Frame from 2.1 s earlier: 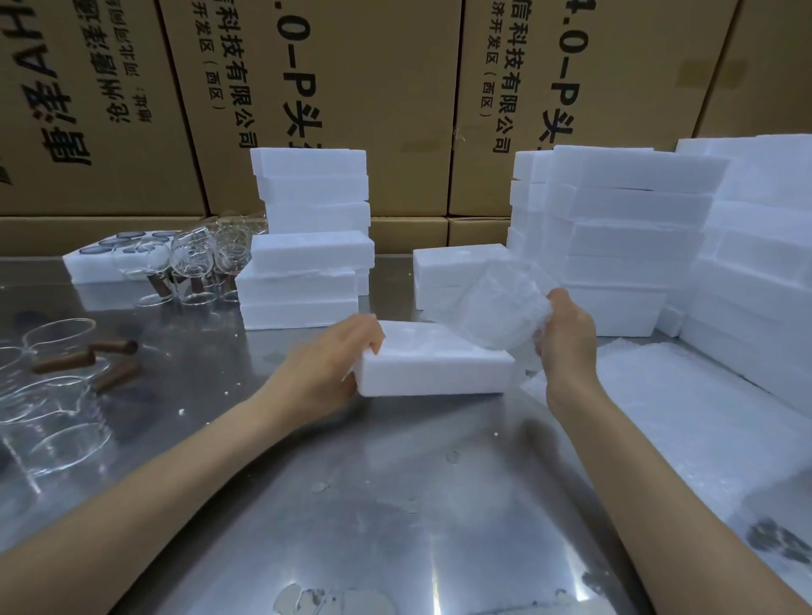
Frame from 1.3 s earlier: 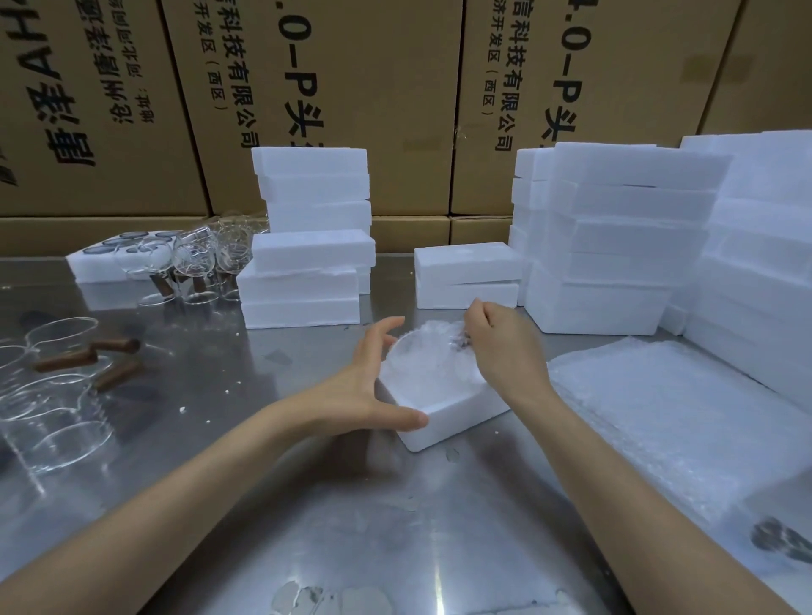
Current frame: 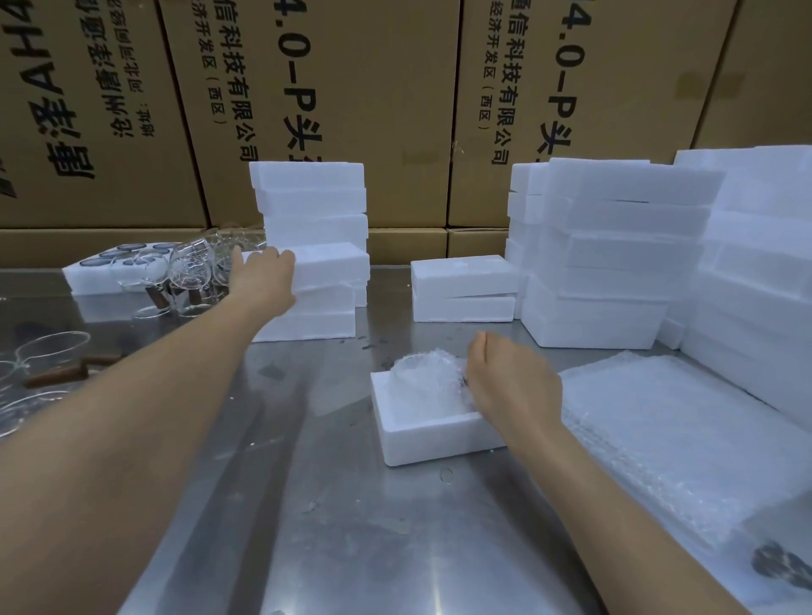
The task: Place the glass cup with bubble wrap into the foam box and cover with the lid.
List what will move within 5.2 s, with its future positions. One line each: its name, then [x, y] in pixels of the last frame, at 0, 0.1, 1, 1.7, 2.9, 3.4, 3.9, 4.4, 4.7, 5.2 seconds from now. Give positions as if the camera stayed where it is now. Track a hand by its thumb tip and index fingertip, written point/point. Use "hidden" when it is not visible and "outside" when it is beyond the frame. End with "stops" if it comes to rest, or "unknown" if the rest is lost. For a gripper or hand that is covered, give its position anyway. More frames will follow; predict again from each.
white foam box base: [441, 425] [441, 425] [441, 425] [441, 425] [475, 426] [451, 258] [459, 247] [455, 259] stops
white foam box lid: [317, 264] [315, 264] [464, 340] [468, 356] [468, 363] [449, 231] [455, 220] [449, 230] stops
left hand: [285, 288]/[282, 259] [274, 281]/[279, 252] [419, 307]/[417, 320] [396, 334]/[401, 333] [421, 325]/[422, 365] [409, 231]/[407, 248] [420, 210]/[431, 224] [452, 254]/[426, 243] [442, 293]/[408, 268] [426, 286]/[393, 263]
right hand: [495, 351]/[493, 368] [498, 340]/[497, 366] [530, 289]/[511, 272] [528, 314]/[515, 318] [524, 344]/[504, 341] [503, 208]/[497, 215] [497, 199]/[501, 207] [495, 217]/[500, 231] [494, 219]/[500, 234] [502, 214]/[515, 234]

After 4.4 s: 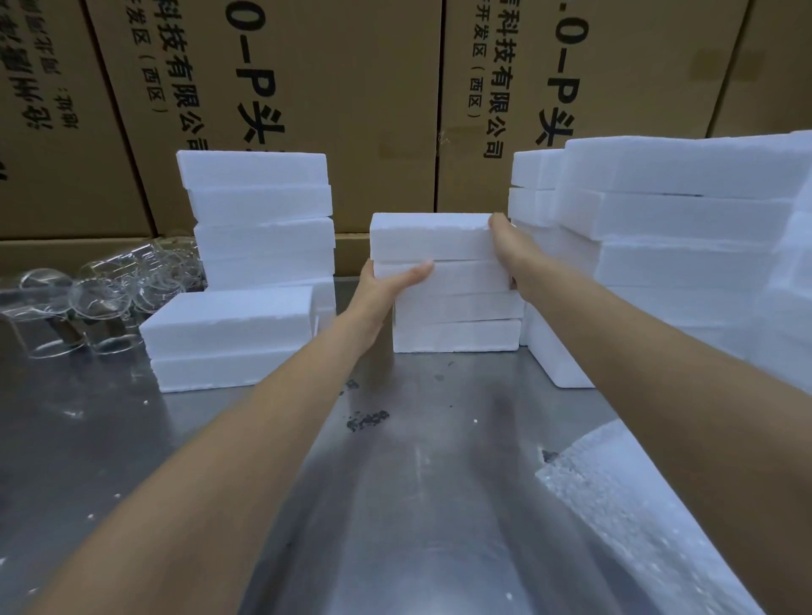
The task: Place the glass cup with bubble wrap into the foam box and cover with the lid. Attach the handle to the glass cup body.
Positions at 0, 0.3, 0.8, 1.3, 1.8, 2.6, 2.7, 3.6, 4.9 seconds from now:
white foam box lid: [435, 237] [435, 236] [437, 235] [441, 238] [445, 237] [445, 236] [443, 236] [458, 236] [458, 236]
closed white foam box: [457, 322] [456, 324] [451, 324] [441, 324] [445, 322] [437, 321] [437, 323] [456, 331] [456, 331]
left hand: [441, 269]/[408, 254] [429, 317]/[386, 284] [408, 308]/[367, 278] [395, 235]/[393, 237] [397, 237]/[390, 239] [415, 280]/[376, 273] [427, 296]/[392, 283] [414, 340]/[397, 312] outside
right hand: [493, 220]/[499, 237] [492, 222]/[499, 240] [503, 215]/[518, 239] [509, 219]/[521, 256] [508, 214]/[507, 262] [481, 253]/[518, 212] [460, 266]/[473, 208] [456, 327]/[481, 271] [473, 463]/[452, 443]

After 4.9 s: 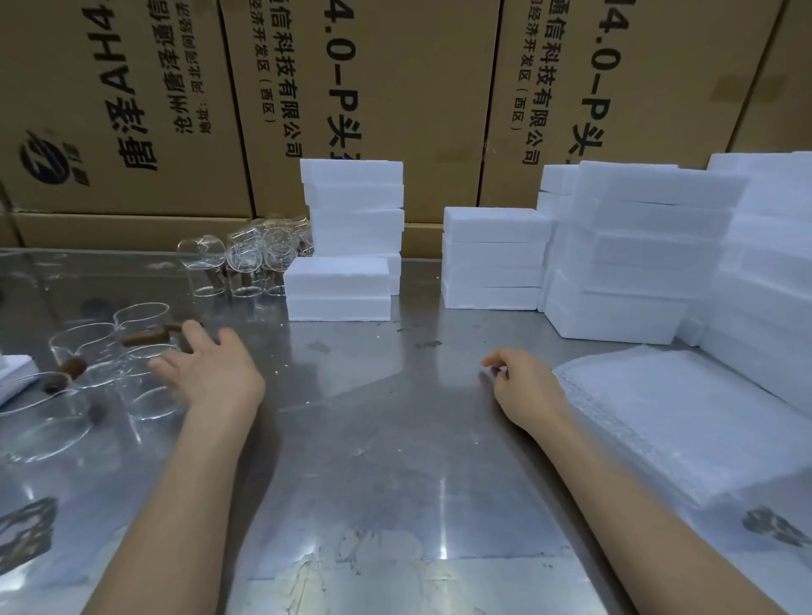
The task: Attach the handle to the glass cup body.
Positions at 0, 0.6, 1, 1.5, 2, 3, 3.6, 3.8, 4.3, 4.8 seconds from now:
glass cup with wooden handle: [152, 383] [383, 350] [420, 344] [442, 348] [464, 343] [463, 346] [482, 335] [474, 341] [467, 350] [464, 355]
left hand: [239, 374]/[218, 345] [399, 366]/[425, 337] [444, 354]/[465, 341] [470, 357]/[470, 302] [487, 375]/[464, 316] [456, 296]/[470, 313] [481, 362]/[484, 307] [497, 371]/[478, 316] [507, 350]/[476, 322] [500, 337]/[480, 353]
right hand: [498, 368]/[485, 359] [507, 372]/[485, 355] [485, 333]/[472, 360] [482, 330]/[479, 355] [507, 323]/[504, 366] [516, 308]/[497, 370] [532, 320]/[515, 371] [530, 316]/[512, 372] [519, 318]/[506, 375] [502, 316]/[492, 373]

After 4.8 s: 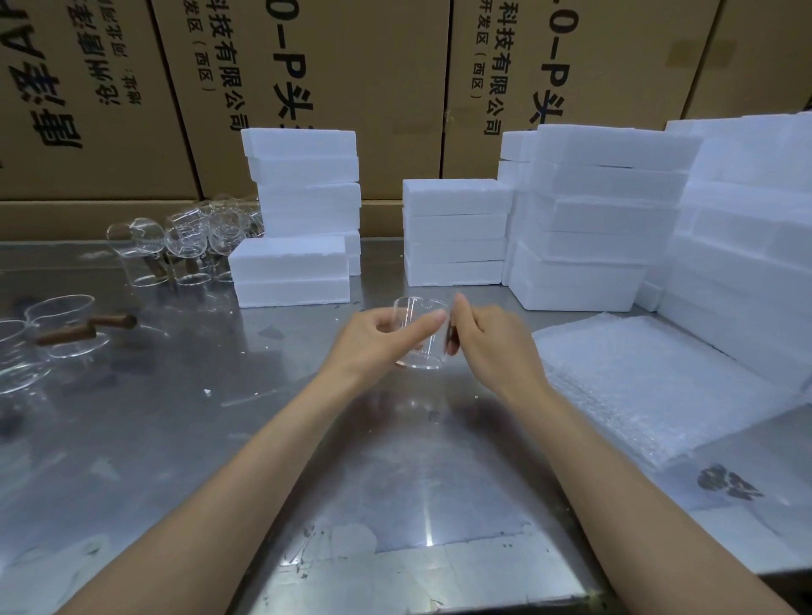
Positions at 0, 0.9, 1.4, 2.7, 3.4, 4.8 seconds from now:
glass cup with wooden handle: [421, 332] [424, 334] [440, 324] [402, 327] [420, 325] [416, 306]
left hand: [455, 311]/[437, 329] [440, 294]/[438, 293] [430, 352]/[446, 292] [430, 313]/[421, 333] [444, 342]/[446, 306] [427, 335]/[406, 281]
right hand: [459, 289]/[451, 349] [452, 341]/[456, 361] [452, 345]/[463, 360] [420, 349]/[434, 356] [438, 375]/[481, 360] [463, 285]/[451, 294]

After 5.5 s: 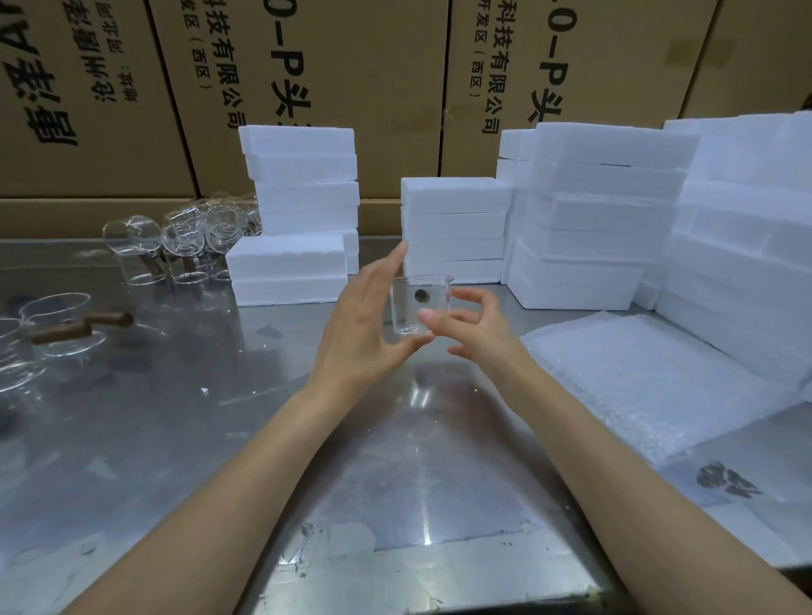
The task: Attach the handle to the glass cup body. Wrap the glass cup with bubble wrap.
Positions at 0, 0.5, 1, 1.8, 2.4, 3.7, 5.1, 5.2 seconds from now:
glass cup with wooden handle: [420, 304] [423, 298] [437, 300] [426, 295] [425, 302] [430, 322] [435, 340] [435, 340]
bubble wrap sheet: hidden hidden hidden hidden hidden [659, 375] [635, 364] [613, 351]
left hand: [435, 328]/[406, 246] [427, 323]/[412, 265] [440, 332]/[413, 259] [445, 324]/[391, 233] [434, 321]/[413, 253] [436, 349]/[418, 293] [422, 347]/[414, 296] [422, 336]/[413, 291]
right hand: [418, 310]/[448, 288] [426, 293]/[454, 278] [429, 301]/[444, 298] [432, 294]/[438, 297] [415, 311]/[434, 298] [492, 302]/[482, 304] [571, 309]/[553, 291] [561, 274]/[550, 262]

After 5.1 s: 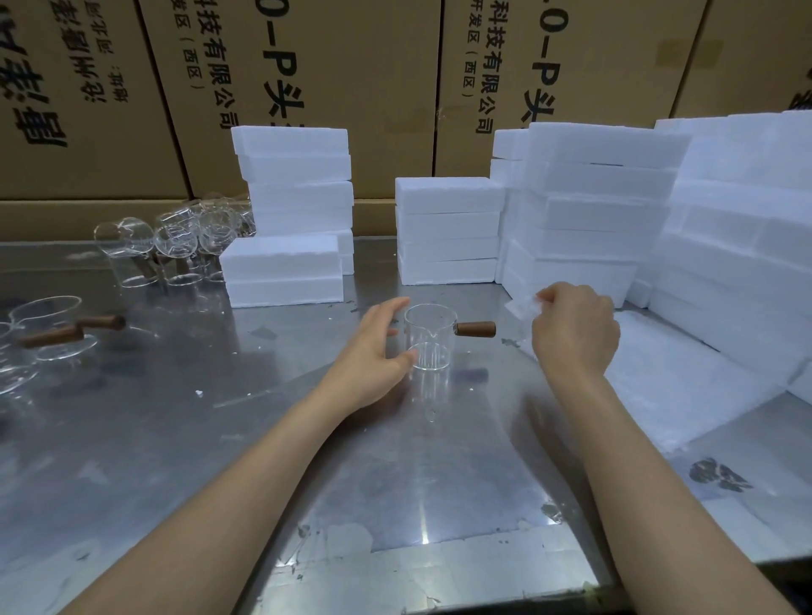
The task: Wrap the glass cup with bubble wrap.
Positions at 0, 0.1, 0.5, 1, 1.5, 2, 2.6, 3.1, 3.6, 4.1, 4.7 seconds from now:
glass cup with wooden handle: [430, 337] [430, 337] [430, 337] [430, 337] [425, 336] [459, 299] [502, 274] [499, 281] [475, 274] [408, 323] [407, 321]
bubble wrap sheet: [628, 361] [607, 348] [458, 334] [369, 292] [372, 316] [388, 313] [412, 346] [415, 363] [402, 352] [383, 334] [421, 330]
left hand: [417, 347]/[409, 296] [417, 336]/[408, 291] [441, 309]/[435, 270] [309, 272]/[305, 270] [381, 325]/[362, 331] [373, 320]/[372, 334] [327, 288]/[338, 290] [469, 420]/[423, 393] [416, 347]/[413, 365] [370, 278]/[372, 311] [415, 273]/[424, 268]
right hand: [565, 307]/[547, 290] [555, 273]/[544, 261] [445, 285]/[441, 268] [495, 280]/[495, 273] [470, 311]/[475, 330] [515, 286]/[503, 290] [550, 293]/[534, 291] [547, 299]/[532, 295] [539, 271]/[522, 275] [451, 289]/[454, 296] [422, 303]/[426, 309]

